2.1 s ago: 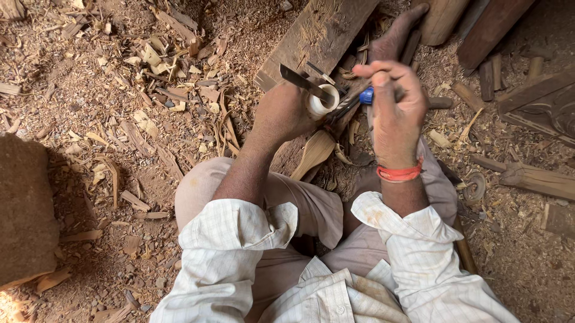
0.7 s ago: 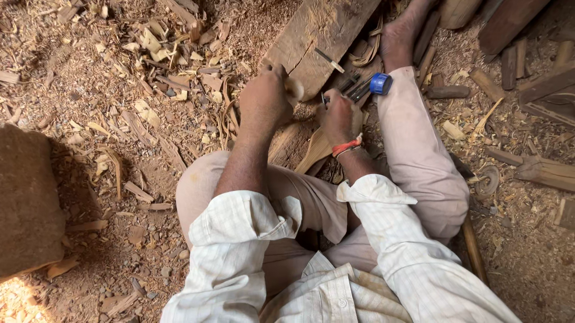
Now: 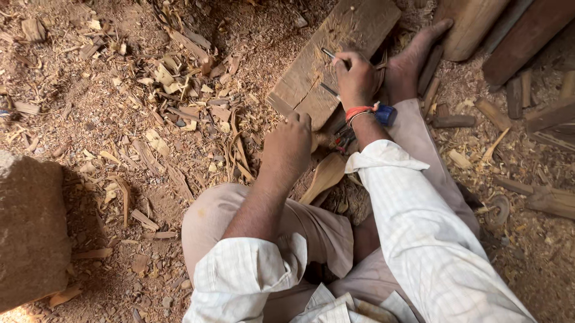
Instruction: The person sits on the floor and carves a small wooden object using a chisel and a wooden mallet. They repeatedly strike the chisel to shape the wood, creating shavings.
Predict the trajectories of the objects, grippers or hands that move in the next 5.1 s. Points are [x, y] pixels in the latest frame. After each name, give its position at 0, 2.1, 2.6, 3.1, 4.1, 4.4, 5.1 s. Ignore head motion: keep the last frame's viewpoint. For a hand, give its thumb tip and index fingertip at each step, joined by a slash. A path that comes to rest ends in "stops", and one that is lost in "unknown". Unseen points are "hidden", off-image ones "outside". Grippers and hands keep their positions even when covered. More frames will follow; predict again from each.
white plastic bottle: [316, 142] [306, 152] stops
short shiny metal bit: [330, 54] hidden hidden [325, 68] stops
flat steel chisel: hidden hidden hidden hidden hidden [351, 140] [331, 132]
right hand: [336, 57]/[339, 53] [375, 159]/[372, 156] [366, 171]/[363, 165] [366, 156]/[369, 154] [332, 134]/[332, 133] [349, 140]/[351, 132] [352, 135]/[353, 127]

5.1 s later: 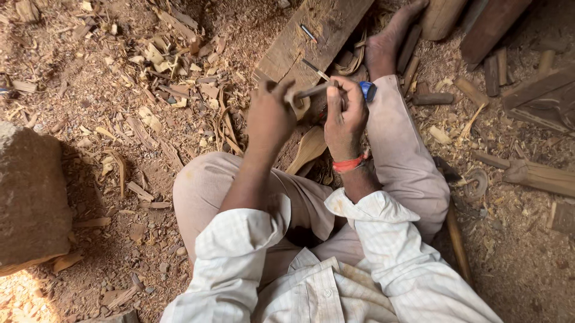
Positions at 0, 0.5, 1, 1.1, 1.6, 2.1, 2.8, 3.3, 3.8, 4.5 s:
blue bottle cap: [367, 91] [367, 91] [367, 91] [374, 84] [370, 66] stops
flat steel chisel: [312, 91] [266, 80] stops
left hand: [291, 105]/[293, 84] [294, 115]/[288, 87] [301, 119]/[284, 90] [302, 121]/[287, 86] [306, 122]/[290, 86] [304, 122]/[290, 88] [287, 128]/[278, 89] [292, 125]/[283, 88] [296, 122]/[278, 93] [298, 121]/[278, 98]
right hand: [331, 92]/[333, 85] [323, 109]/[324, 97] [356, 98]/[363, 106] [363, 91]/[375, 98] [367, 76]/[374, 70] [369, 85]/[375, 86] [375, 90]/[379, 87] [325, 103]/[327, 91] [349, 95]/[365, 102] [367, 90]/[367, 92]

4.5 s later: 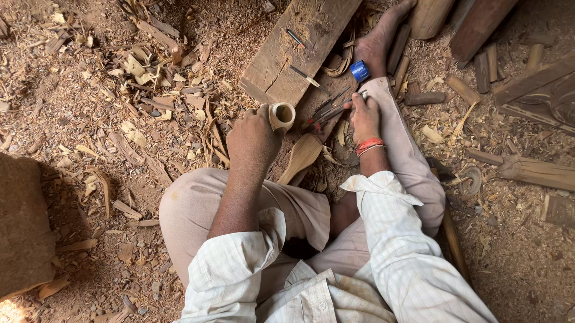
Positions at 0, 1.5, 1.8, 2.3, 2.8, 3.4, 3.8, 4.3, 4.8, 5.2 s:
long thin metal file: [340, 108] [338, 113] [340, 110] [330, 102] [310, 104] [295, 115] hidden hidden hidden hidden
small red-handled tool: [315, 127] [315, 127] [315, 127] [315, 127] [315, 127] [315, 127] [321, 126] [311, 113] hidden hidden
left hand: [286, 132]/[264, 109] [282, 134]/[264, 116] [281, 133]/[264, 113] [256, 127]/[255, 95] [263, 122]/[260, 99] stops
right hand: [355, 95]/[355, 97] [343, 108]/[350, 105] [358, 100]/[358, 101] [369, 88]/[369, 91] [342, 90]/[346, 91] [312, 110]/[314, 105] [328, 130]/[325, 121] [321, 119]/[322, 112] [331, 106]/[328, 100] [322, 124]/[312, 120]

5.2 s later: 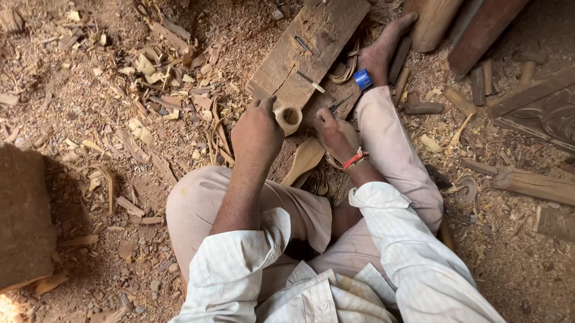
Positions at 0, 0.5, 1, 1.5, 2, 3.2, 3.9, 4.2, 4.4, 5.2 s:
white plastic bottle: [288, 119] [284, 123] [292, 119] [254, 100] [282, 119] stops
left hand: [270, 120]/[270, 99] [266, 120]/[268, 98] [287, 122]/[284, 104] [269, 111]/[243, 98] [285, 127]/[270, 108] [274, 130]/[266, 114] [279, 129]/[266, 120] [272, 128]/[265, 119] stops
right hand: [322, 127]/[313, 123] [305, 120]/[302, 120] [308, 122]/[305, 119] [303, 126]/[300, 126] [296, 132]/[298, 130] [348, 105]/[346, 104] [340, 117]/[337, 113] [330, 113]/[333, 105] [320, 116]/[319, 106] [334, 117]/[336, 115]

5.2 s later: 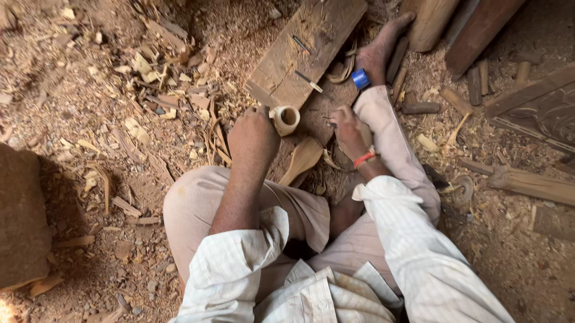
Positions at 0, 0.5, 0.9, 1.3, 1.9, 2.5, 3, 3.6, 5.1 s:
white plastic bottle: [286, 120] [286, 119] [287, 117] [280, 123] [287, 123] [280, 130] [314, 137] [453, 133] [425, 141]
left hand: [268, 126]/[263, 115] [266, 126]/[262, 113] [267, 124]/[265, 109] [265, 124]/[262, 113] [274, 113]/[274, 103] [290, 144]/[279, 113] [332, 146]/[318, 123] [332, 172]/[325, 152] [370, 216]/[370, 216]
right hand: [333, 118]/[335, 116] [325, 100]/[324, 93] [316, 109]/[318, 105] [301, 116]/[300, 106] [358, 133]/[340, 132] [349, 159]/[335, 160] [321, 177]/[332, 158] [433, 133]/[453, 132] [451, 236]/[454, 236]

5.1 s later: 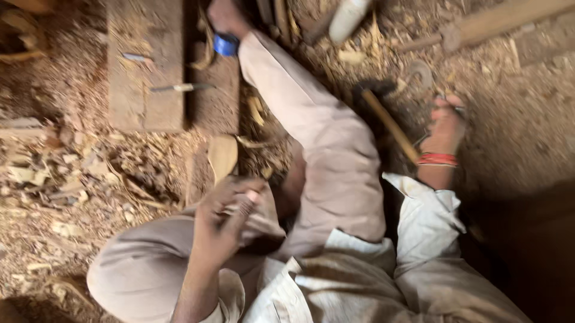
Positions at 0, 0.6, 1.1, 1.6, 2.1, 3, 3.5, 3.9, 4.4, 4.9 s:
wooden mallet stick: hidden hidden hidden [372, 100] [257, 113] [258, 110] [261, 113] [258, 116] [225, 116] [238, 99]
flat steel chisel: hidden hidden hidden hidden hidden [149, 139] [166, 135] [179, 127] [195, 117] [212, 107]
left hand: [257, 198]/[263, 195] outside outside outside [239, 183]/[245, 176] [187, 135]/[188, 135] [202, 129]/[199, 123] [210, 123]/[207, 117] [211, 121]/[210, 113] [212, 123]/[211, 115]
right hand: [443, 110]/[448, 106] [374, 111]/[370, 101] [355, 139]/[358, 131] [374, 140]/[366, 118] [257, 137]/[249, 133] [256, 136]/[259, 128] [255, 136]/[260, 122] [251, 133]/[259, 97] [237, 124]/[232, 83] [234, 118]/[233, 77]

